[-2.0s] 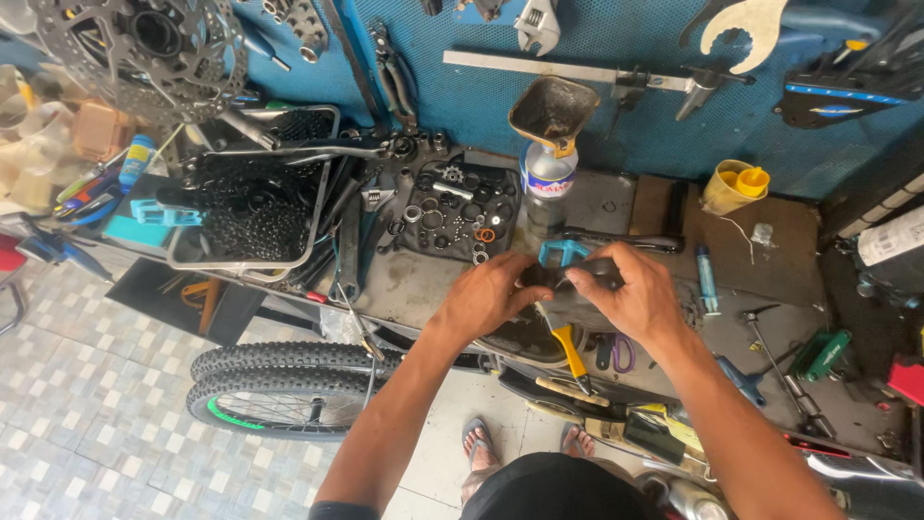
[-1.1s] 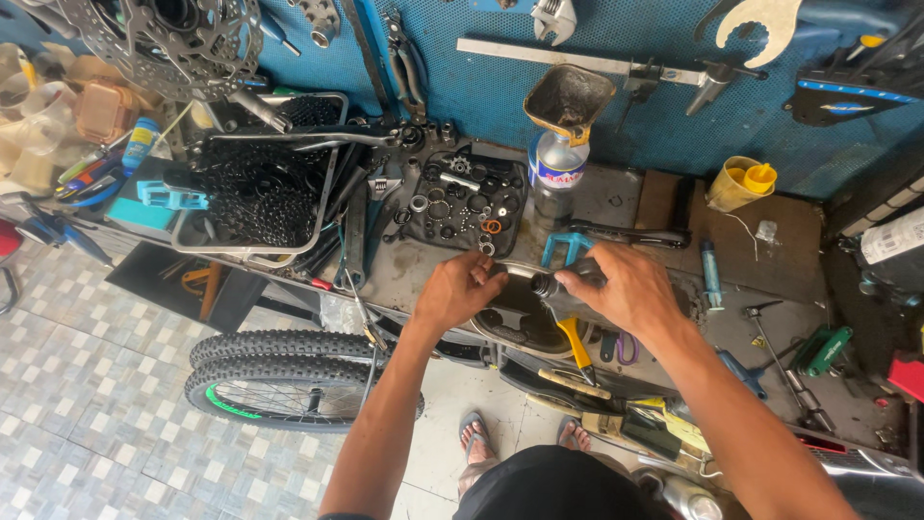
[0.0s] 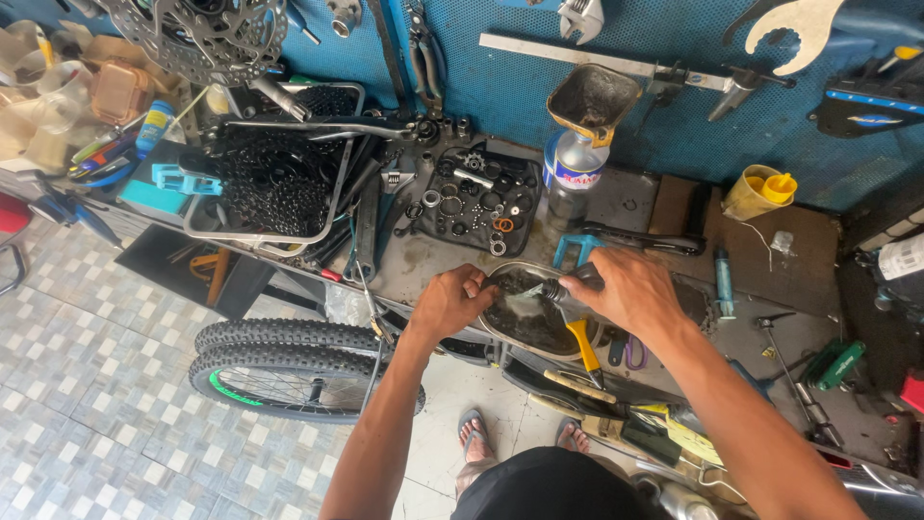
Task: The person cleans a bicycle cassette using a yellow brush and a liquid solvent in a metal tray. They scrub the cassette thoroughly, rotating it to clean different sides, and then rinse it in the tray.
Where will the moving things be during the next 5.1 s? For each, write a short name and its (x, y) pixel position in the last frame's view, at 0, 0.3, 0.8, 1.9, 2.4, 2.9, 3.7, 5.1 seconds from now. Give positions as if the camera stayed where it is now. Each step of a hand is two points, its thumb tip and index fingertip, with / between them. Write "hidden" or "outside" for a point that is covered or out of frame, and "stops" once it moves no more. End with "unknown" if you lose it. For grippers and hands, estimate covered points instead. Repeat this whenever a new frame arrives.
dark plastic solvent jug: (585, 279) (600, 269) (646, 267) (635, 161) (630, 167) stops
small black jug cap: (484, 287) (543, 271) hidden hidden hidden hidden (427, 289) (427, 285)
left hand: (494, 291)/(478, 283) (537, 276)/(521, 270) (587, 278)/(557, 261) (588, 320)/(587, 296) (586, 345)/(598, 331) (596, 348)/(606, 339) (426, 299)/(417, 279) (628, 324)/(642, 303)
right hand: (564, 285)/(594, 271) (574, 276)/(606, 258) (616, 273)/(648, 260) (639, 143)/(658, 136) (648, 288)/(674, 261) (671, 343)/(690, 325) (716, 340)/(732, 328) (738, 366)/(738, 353)

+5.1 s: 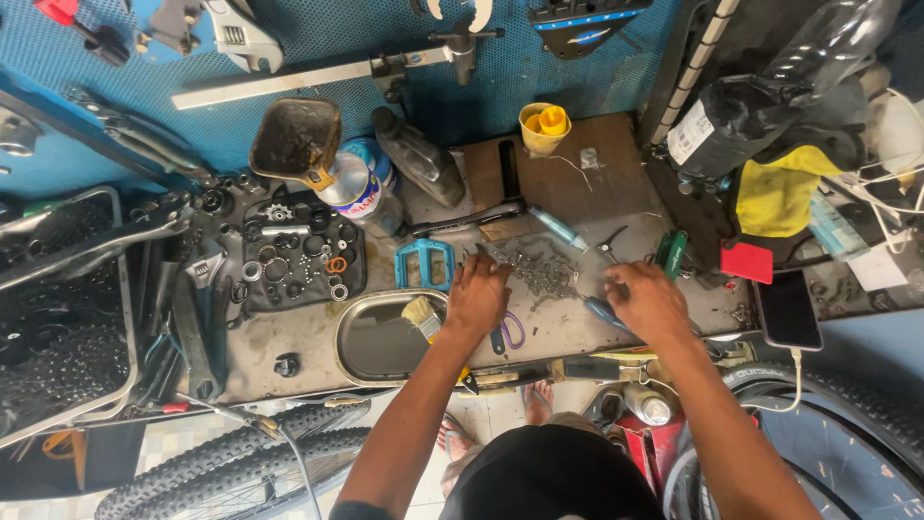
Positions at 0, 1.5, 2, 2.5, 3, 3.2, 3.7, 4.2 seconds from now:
dirty bicycle chain: (544, 273) (544, 286) (531, 283) (502, 302) (502, 302) (502, 302) (530, 295) (593, 289)
left hand: (507, 293)/(510, 268) (531, 260)/(543, 251) (538, 261)/(542, 252) (396, 323)/(393, 309) (421, 309)/(411, 300) (485, 281)/(476, 272) (519, 298)/(513, 271) (556, 285)/(556, 222)
right hand: (610, 287)/(607, 274) (592, 285)/(595, 274) (552, 280)/(555, 267) (479, 311)/(476, 299) (521, 268)/(518, 247) (539, 260)/(566, 242) (534, 290)/(557, 260) (568, 237)/(578, 223)

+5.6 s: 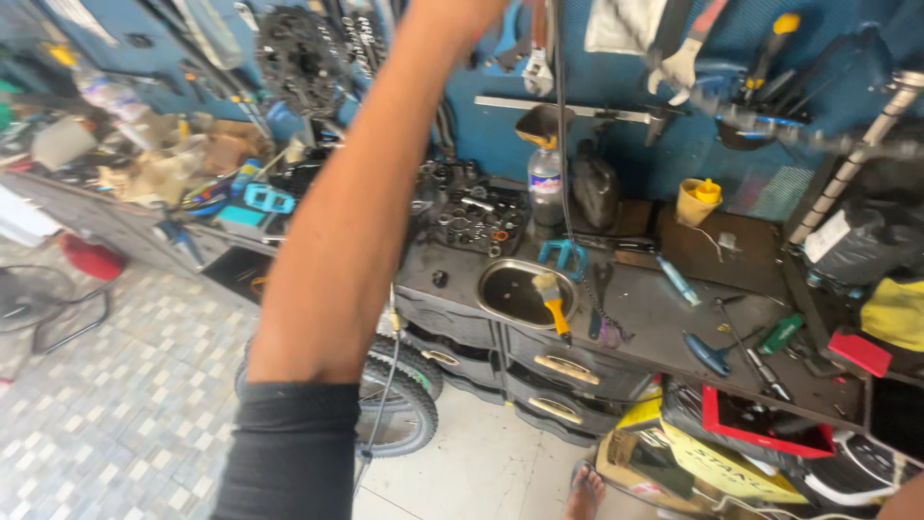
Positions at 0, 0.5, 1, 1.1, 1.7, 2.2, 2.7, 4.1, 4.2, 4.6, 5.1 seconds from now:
dirty bicycle chain: hidden hidden (171, 365) (187, 411) outside outside outside outside outside outside (335, 439)

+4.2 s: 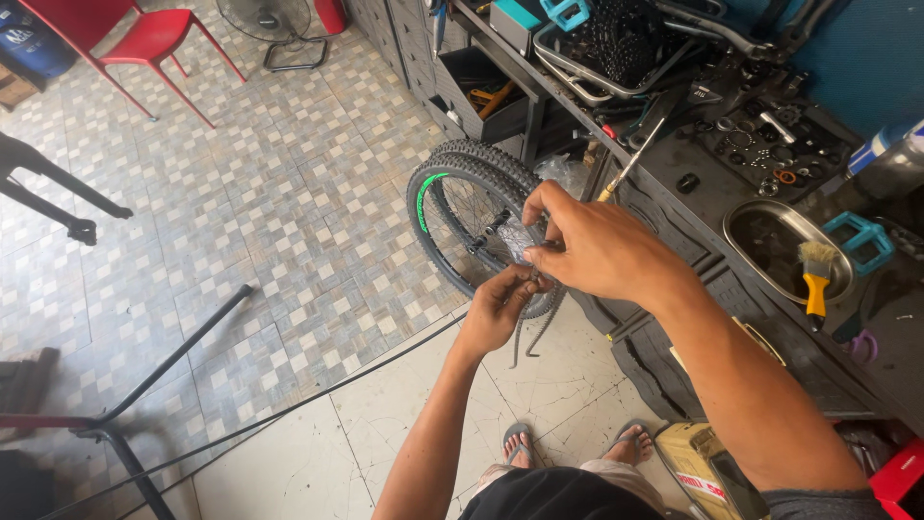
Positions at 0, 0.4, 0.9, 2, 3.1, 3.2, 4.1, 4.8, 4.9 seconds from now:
dirty bicycle chain: (527, 282) (577, 247) (691, 257) (603, 193) (583, 275) (584, 278) (604, 274) (613, 259) (617, 258)
left hand: (534, 286)/(540, 280) (567, 310)/(569, 302) (521, 247)/(525, 243) (582, 196)/(587, 193) (591, 306)/(602, 299) (596, 307)/(608, 299) (594, 341)/(596, 304) (594, 307)/(601, 296) (590, 301)/(597, 292)
right hand: (529, 258)/(535, 215) (618, 171)/(625, 128) (881, 239)/(910, 210) (630, 205)/(632, 190) (584, 259)/(588, 239) (587, 256)/(591, 236) (631, 244)/(637, 215) (653, 234)/(676, 168) (668, 236)/(694, 168)

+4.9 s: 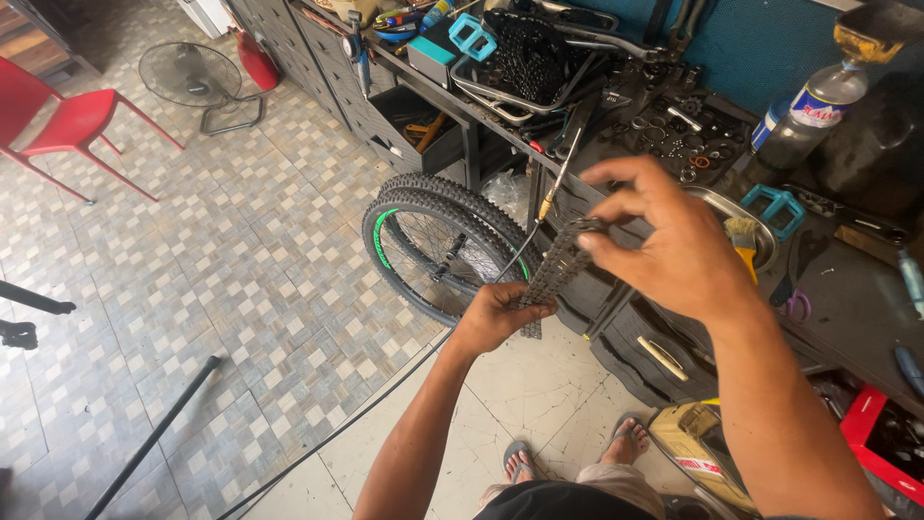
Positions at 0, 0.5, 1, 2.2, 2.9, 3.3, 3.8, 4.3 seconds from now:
dirty bicycle chain: (556, 269) (551, 280) (563, 278) (633, 273) (650, 225) (642, 233) stops
yellow-handled brush: (745, 251) (745, 251) (745, 251) (745, 251) (721, 275) (715, 280) (752, 255) (746, 250)
left hand: (545, 312)/(550, 302) (537, 271)/(536, 269) (562, 294)/(558, 271) (638, 301)/(641, 293) (635, 203)/(650, 199) (631, 220)/(640, 210) (639, 221)/(641, 214) (631, 221)/(638, 217)
right hand: (589, 244)/(597, 179) (579, 323)/(583, 283) (571, 292)/(578, 278) (629, 277)/(633, 259) (744, 301)/(707, 278) (730, 301)/(708, 289) (735, 255)/(739, 249) (722, 253)/(715, 239)

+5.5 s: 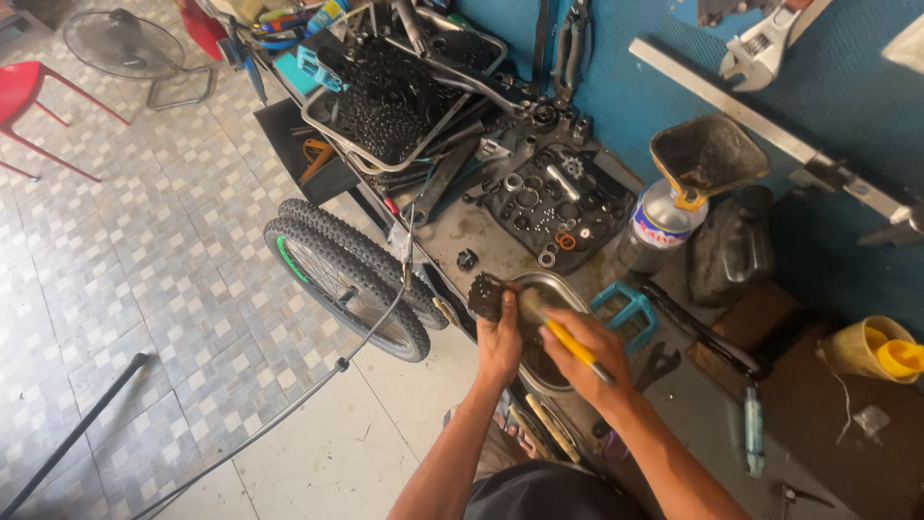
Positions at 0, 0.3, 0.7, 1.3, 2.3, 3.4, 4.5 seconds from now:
yellow-handled brush: (566, 338) (566, 336) (579, 328) (596, 324) (580, 336) (605, 336) (593, 334)
left hand: (506, 292)/(516, 288) (508, 295)/(517, 290) (508, 296)/(518, 292) (493, 298)/(503, 294) (494, 285)/(513, 283) (482, 284)/(502, 283) (488, 277)/(507, 279)
right hand: (551, 331)/(556, 308) (553, 332)/(552, 311) (558, 335)/(554, 312) (571, 324)/(571, 306) (559, 340)/(560, 317) (580, 329)/(577, 335) (575, 328)/(576, 319)

